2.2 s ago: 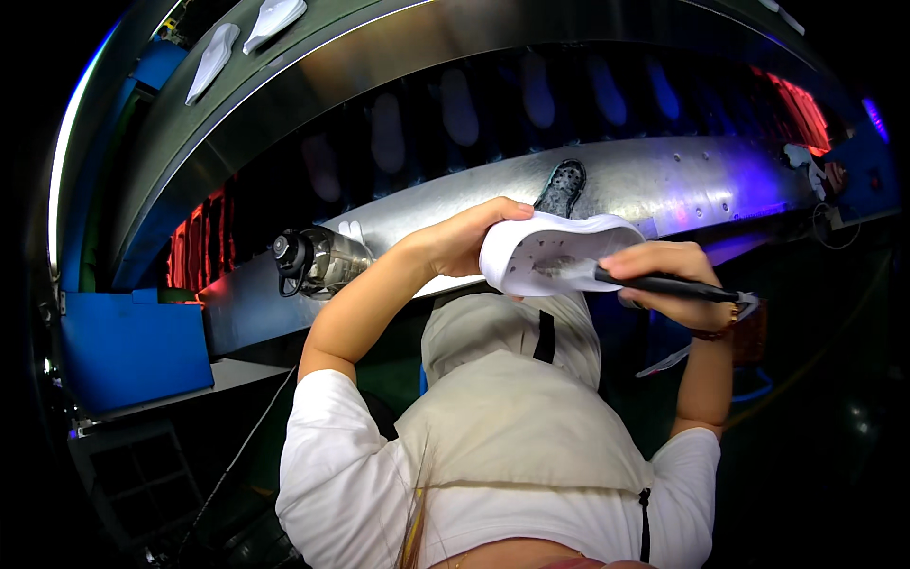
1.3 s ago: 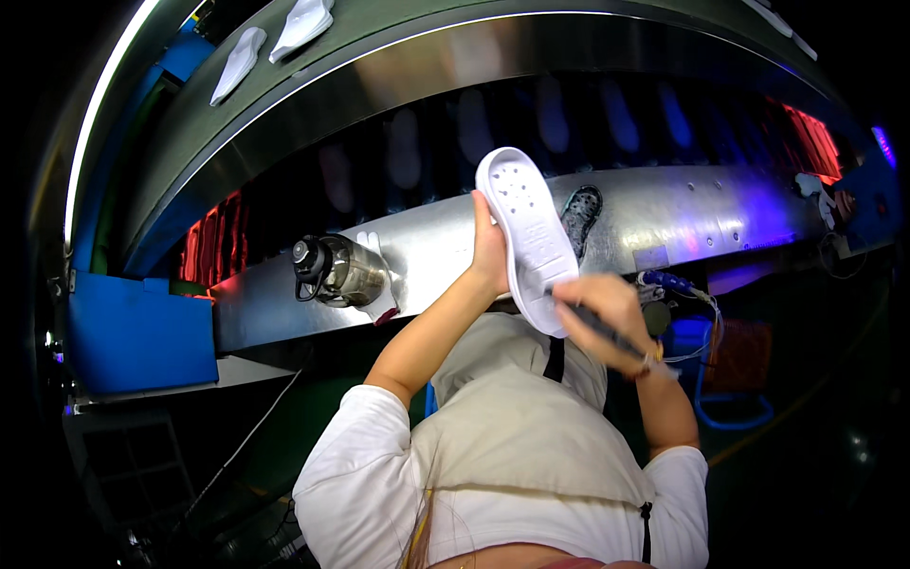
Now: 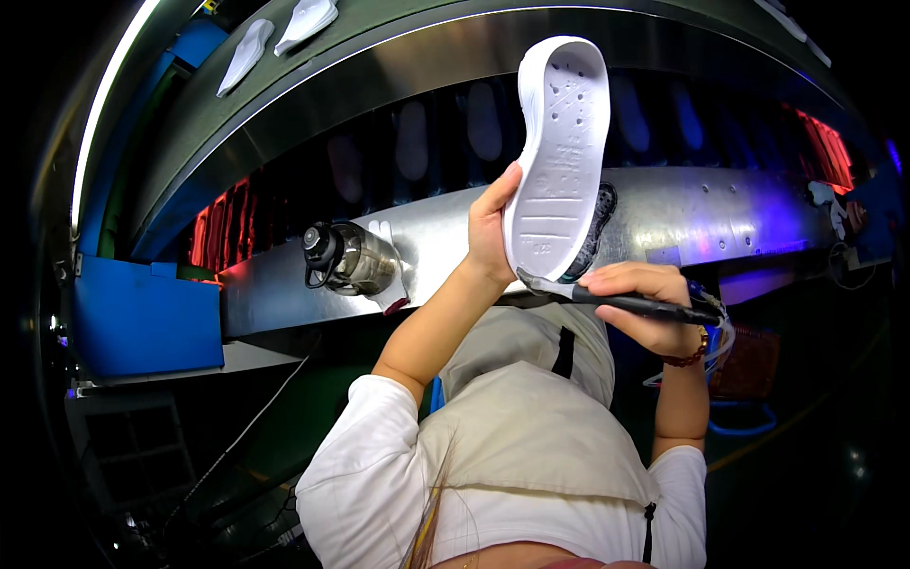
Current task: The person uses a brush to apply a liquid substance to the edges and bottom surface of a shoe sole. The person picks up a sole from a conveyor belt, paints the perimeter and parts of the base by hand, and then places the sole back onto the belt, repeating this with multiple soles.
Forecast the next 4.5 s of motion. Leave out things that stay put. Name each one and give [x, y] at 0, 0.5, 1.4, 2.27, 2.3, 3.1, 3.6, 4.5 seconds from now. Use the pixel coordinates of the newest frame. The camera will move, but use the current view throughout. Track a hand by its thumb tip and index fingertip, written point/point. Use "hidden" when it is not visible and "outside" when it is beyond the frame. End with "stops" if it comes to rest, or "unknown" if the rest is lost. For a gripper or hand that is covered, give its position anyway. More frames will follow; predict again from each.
black-handled brush with tube: [619, 300] [625, 325] [689, 216] [646, 243] [648, 238] [721, 229] [747, 184] [680, 137]
white shoe sole: [557, 161] [600, 245] [582, 235] outside stops
white shoe sole: hidden hidden outside outside outside outside [620, 139] [618, 174]
left hand: [508, 165]/[560, 154] [573, 202]/[599, 219] [560, 203]/[594, 226] outside outside outside [593, 159]/[627, 149] [541, 153]/[611, 139]
right hand: [606, 301]/[600, 278] [613, 323]/[600, 312] [672, 215]/[665, 204] [641, 239]/[633, 230] [644, 236]/[637, 226] [715, 232]/[710, 216] [747, 191]/[732, 169] [669, 155]/[654, 140]

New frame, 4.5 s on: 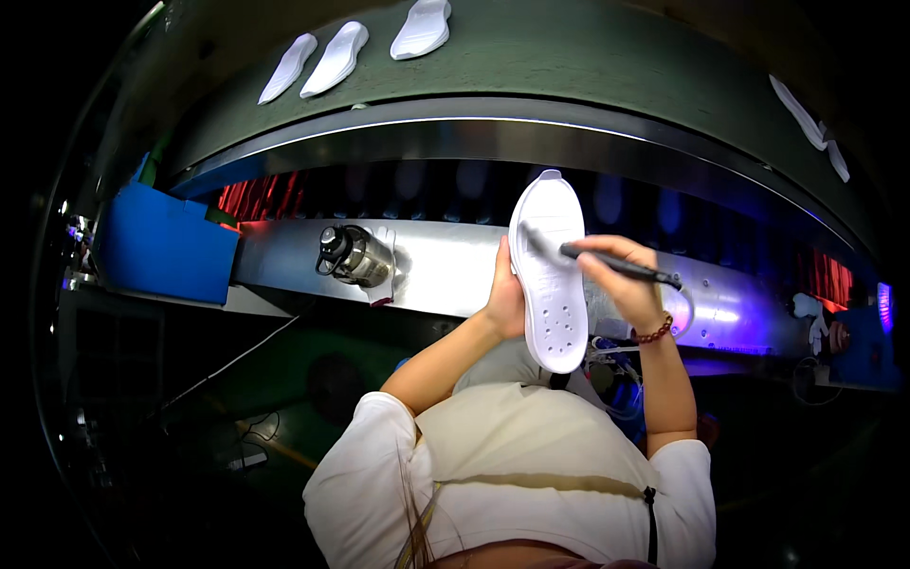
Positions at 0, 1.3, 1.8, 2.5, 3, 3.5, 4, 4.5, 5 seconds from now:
black-handled brush with tube: [600, 259] [653, 320] [676, 340] [683, 326] [660, 344] [656, 330] [684, 282] [684, 304] [691, 314]
white shoe sole: [549, 270] [640, 209] [625, 279] [590, 235] [577, 232] [586, 200] [646, 172] [669, 244] [630, 275]
left hand: [501, 237]/[564, 236] [578, 214]/[612, 214] [611, 241]/[614, 262] [525, 177]/[586, 201] [530, 188]/[603, 197] [530, 154]/[612, 166] [592, 173]/[642, 174] [636, 201]/[655, 229] [635, 236]/[625, 264]
right hand: [583, 272]/[577, 257] [641, 327]/[633, 304] [660, 346]/[650, 329] [670, 328]/[668, 309] [633, 329]/[632, 313] [646, 326]/[643, 310] [669, 297]/[666, 273] [662, 322]/[658, 302] [676, 328]/[670, 312]

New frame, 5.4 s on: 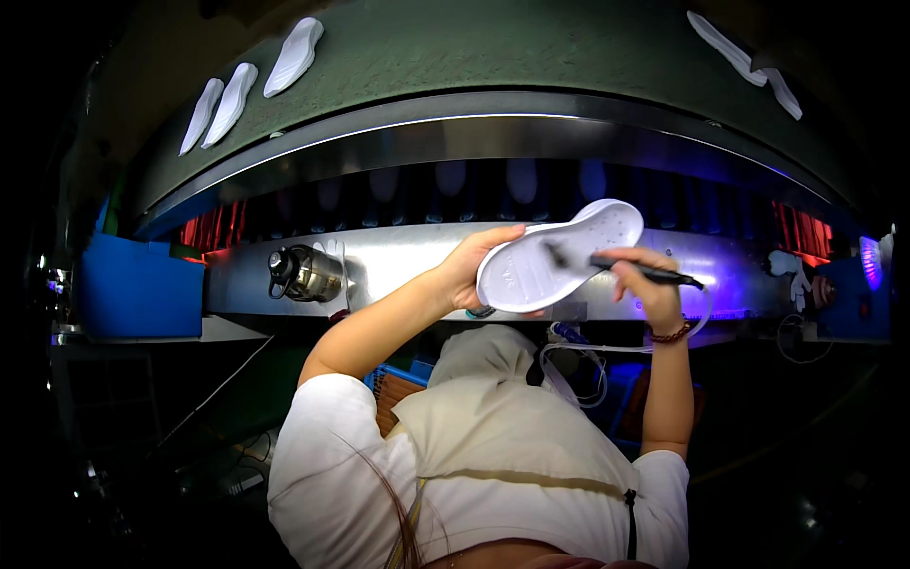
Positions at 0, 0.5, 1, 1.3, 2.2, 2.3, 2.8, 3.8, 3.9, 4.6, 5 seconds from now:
black-handled brush with tube: [626, 266] [648, 292] [637, 314] [654, 326] [648, 304] [646, 299] [638, 290] [611, 338] [644, 295] [664, 297] [641, 321]
white shoe sole: [559, 256] [494, 102] [373, 33] stops
white shoe sole: [725, 47] [725, 47] [725, 47] [811, 130] [532, 90] [499, 103] [565, 228] [568, 251] [586, 261] [639, 274] [622, 267]
left hand: [518, 225]/[552, 242] [430, 101]/[496, 99] [691, 52]/[692, 65] [742, 71]/[736, 65] [435, 91]/[437, 92] [418, 119]/[414, 111] [525, 246]/[542, 254] [505, 215]/[569, 225] [521, 219]/[586, 236] [559, 211]/[624, 243] [542, 208]/[604, 226]
right hand: [619, 269]/[609, 254] [652, 295]/[638, 281] [644, 314]/[633, 303] [659, 328]/[651, 317] [642, 303]/[637, 289] [642, 298]/[638, 284] [638, 292]/[634, 271] [594, 330]/[592, 314] [624, 297]/[624, 280] [635, 298]/[637, 277] [627, 318]/[626, 295]

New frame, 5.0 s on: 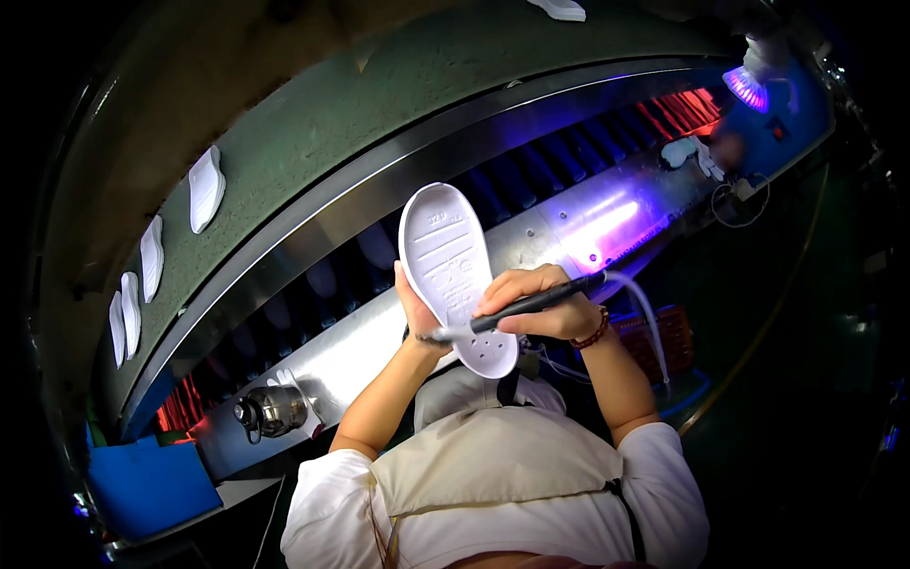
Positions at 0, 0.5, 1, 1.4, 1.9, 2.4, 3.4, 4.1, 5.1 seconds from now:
black-handled brush with tube: [518, 307] [512, 295] [526, 279] [544, 306] [538, 324] [534, 292] [539, 318] [490, 290] [492, 298]
white shoe sole: [455, 279] [447, 275] [441, 262] [424, 260] [398, 255] [426, 232] [454, 303] [433, 292] [389, 244]
left hand: [392, 262]/[457, 242] [383, 263]/[446, 237] [374, 259]/[438, 226] [359, 268]/[442, 228] [336, 263]/[415, 218] [377, 246]/[444, 212] [420, 280]/[455, 288] [374, 269]/[443, 247] [348, 268]/[402, 230]
right hand: [503, 312]/[489, 294] [495, 310]/[484, 296] [510, 300]/[498, 284] [524, 312]/[510, 298] [521, 333]/[507, 318] [532, 294]/[518, 281] [536, 336]/[518, 321] [484, 307]/[475, 294] [491, 308]/[477, 295]

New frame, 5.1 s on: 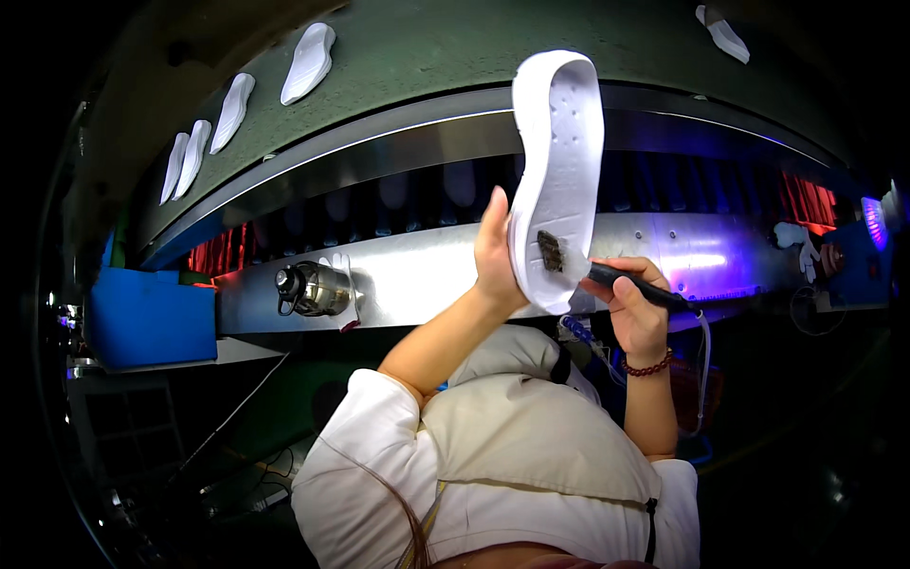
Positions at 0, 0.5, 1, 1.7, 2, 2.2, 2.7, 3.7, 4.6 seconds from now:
black-handled brush with tube: [620, 280] [609, 287] [646, 310] [644, 263] [623, 290] [661, 273] [642, 282] [671, 295] [619, 209]
white shoe sole: [556, 181] [560, 155] [597, 259] [585, 249] [570, 231] [490, 117] [349, 58] stops
white shoe sole: [725, 36] [725, 36] [725, 36] [725, 36] [725, 36] [725, 36] [703, 41] [627, 68] [549, 251]
left hand: [492, 184]/[559, 174] [515, 167]/[555, 152] [583, 215]/[602, 236] [555, 215]/[588, 238] [541, 207]/[571, 222] [436, 114]/[490, 110] [655, 19]/[646, 24] [461, 79]/[455, 72] [495, 213]/[570, 222]
right hand: [615, 289]/[606, 270] [596, 301]/[591, 282] [621, 319]/[609, 304] [641, 266]/[629, 252] [611, 283]/[610, 268] [657, 276]/[644, 262] [646, 282]/[637, 270] [658, 289]/[662, 273] [601, 206]/[599, 194]

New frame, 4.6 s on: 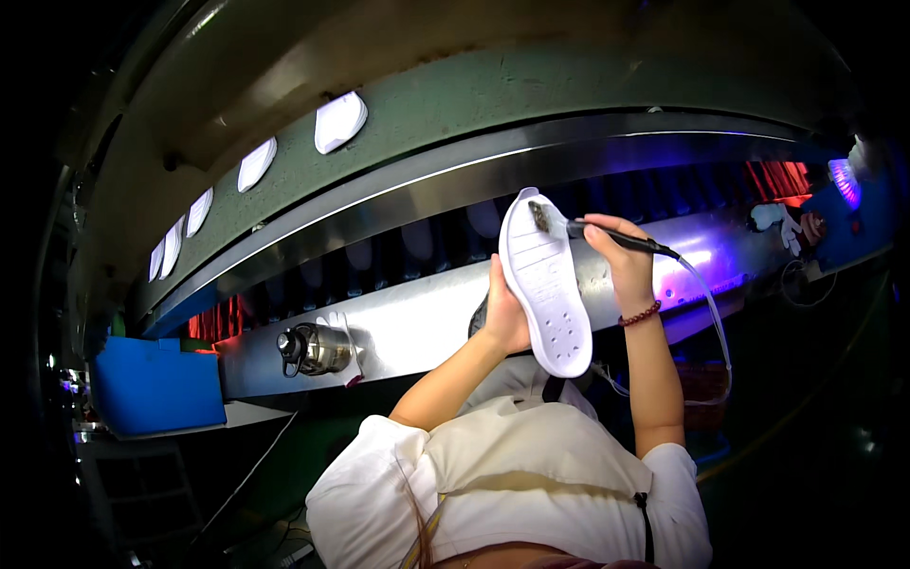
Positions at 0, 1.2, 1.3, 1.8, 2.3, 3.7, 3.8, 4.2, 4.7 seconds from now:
black-handled brush with tube: [603, 233] [599, 323] [610, 300] [593, 292] [624, 309] [599, 285] [594, 321] [615, 320] [598, 288]
white shoe sole: [546, 283] [487, 238] [483, 236] [530, 202] [577, 263] [519, 265] [517, 259] [497, 229] [515, 193]
left hand: [489, 255]/[560, 253] [426, 235]/[505, 206] [419, 230]/[495, 197] [478, 236]/[527, 216] [531, 242]/[561, 259] [457, 226]/[528, 216] [450, 222]/[522, 208] [432, 196]/[501, 181] [487, 211]/[524, 191]
right hand: [586, 233]/[583, 223] [577, 333]/[566, 316] [583, 315]/[578, 295] [582, 302]/[573, 283] [601, 333]/[590, 315] [578, 312]/[572, 296] [570, 329]/[563, 310] [595, 328]/[585, 313] [587, 304]/[582, 284]

